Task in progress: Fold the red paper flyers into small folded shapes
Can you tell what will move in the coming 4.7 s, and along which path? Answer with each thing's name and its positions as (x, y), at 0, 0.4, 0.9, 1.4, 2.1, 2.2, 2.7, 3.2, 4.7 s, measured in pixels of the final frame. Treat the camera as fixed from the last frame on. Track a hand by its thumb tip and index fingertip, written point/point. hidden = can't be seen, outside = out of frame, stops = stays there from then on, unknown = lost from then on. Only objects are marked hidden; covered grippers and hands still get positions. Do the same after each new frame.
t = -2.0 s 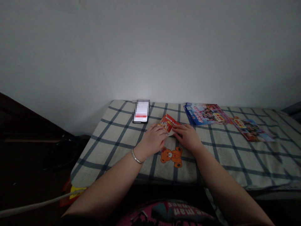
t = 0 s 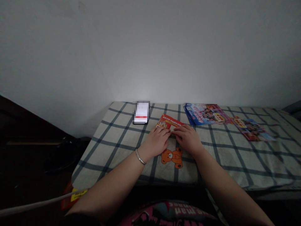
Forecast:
right hand: (176, 135)/(172, 134) (175, 132)/(172, 125) (174, 127)/(173, 127) (173, 127)/(173, 127) (174, 128)/(175, 126) (174, 128)/(175, 125) (174, 128)/(175, 126) (175, 128)/(175, 126) (179, 137)/(174, 134)

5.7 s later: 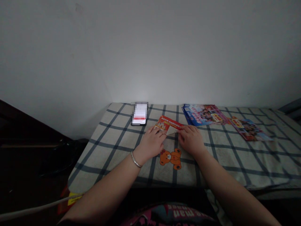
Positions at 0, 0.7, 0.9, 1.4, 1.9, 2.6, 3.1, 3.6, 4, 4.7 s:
left hand: (163, 143)/(167, 137) (164, 142)/(168, 136) (164, 143)/(167, 137) (165, 141)/(168, 136) (165, 138)/(165, 137) (166, 139)/(166, 139) (162, 135)/(162, 135) (156, 133)/(157, 133) (165, 136)/(164, 137) (162, 134)/(162, 134)
right hand: (180, 135)/(177, 133) (174, 139)/(168, 135) (176, 137)/(172, 135) (184, 132)/(183, 133) (176, 135)/(174, 135) (171, 139)/(171, 140) (175, 136)/(176, 137) (181, 131)/(181, 134) (176, 136)/(175, 137) (183, 132)/(181, 130)

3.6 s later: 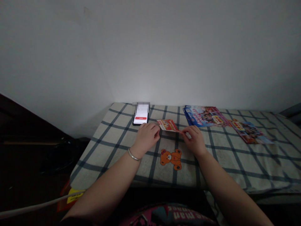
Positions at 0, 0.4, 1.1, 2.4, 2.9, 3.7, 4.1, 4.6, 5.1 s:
left hand: (157, 133)/(158, 133) (166, 137)/(165, 137) (162, 134)/(163, 134) (162, 133)/(153, 116) (161, 135)/(164, 125) (165, 141)/(170, 136) (165, 142)/(169, 137) (166, 143)/(168, 143) (166, 144)/(168, 144)
right hand: (182, 132)/(182, 135) (176, 136)/(176, 138) (184, 133)/(182, 131) (178, 134)/(176, 128) (180, 133)/(180, 123) (181, 136)/(177, 134) (180, 138)/(176, 138) (180, 135)/(179, 135) (179, 133)/(178, 134)

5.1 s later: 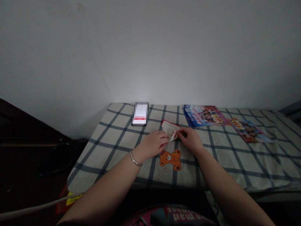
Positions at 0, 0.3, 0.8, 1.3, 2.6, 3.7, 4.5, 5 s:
left hand: (165, 145)/(167, 144) (166, 146)/(169, 143) (167, 147)/(171, 141) (168, 147)/(173, 141) (168, 147)/(172, 140) stops
right hand: (178, 133)/(178, 134) (178, 132)/(179, 134) (177, 131)/(178, 132) (175, 128)/(175, 129) (175, 128)/(174, 129) (175, 128)/(175, 128) (178, 140)/(173, 138) (178, 140)/(173, 139)

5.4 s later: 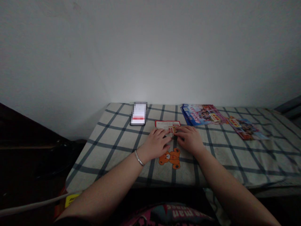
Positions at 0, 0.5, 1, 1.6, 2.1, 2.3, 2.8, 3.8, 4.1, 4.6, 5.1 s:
red printed paper flyer: (167, 129) (167, 129) (168, 128) (168, 128) (168, 128) (168, 128) (167, 128) (167, 129) (166, 130) (164, 132) (168, 136)
left hand: (169, 146)/(171, 140) (169, 147)/(171, 141) (168, 148)/(170, 141) (167, 146)/(169, 139) (166, 146)/(169, 136) (167, 147)/(171, 139) (166, 147)/(169, 142) (161, 138)/(166, 135) (163, 138)/(166, 134) (163, 138)/(165, 134) (164, 139)/(168, 138)
right hand: (179, 137)/(174, 135) (182, 133)/(178, 129) (181, 134)/(177, 129) (177, 141)/(172, 140) (178, 140)/(172, 140) (179, 135)/(174, 131) (179, 134)/(175, 129) (179, 134)/(176, 126) (179, 137)/(173, 129) (178, 138)/(171, 131) (174, 143)/(171, 133)

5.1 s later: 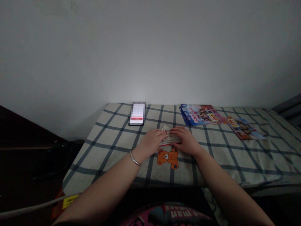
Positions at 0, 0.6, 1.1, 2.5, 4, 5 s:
left hand: (162, 139)/(167, 138) (164, 144)/(167, 135) (164, 145)/(164, 136) (159, 134)/(158, 135) (167, 143)/(170, 136) (166, 143)/(168, 133)
right hand: (172, 143)/(169, 134) (169, 144)/(167, 135) (169, 142)/(167, 140) (172, 131)/(172, 132) (173, 129)/(173, 130) (178, 129)/(176, 127)

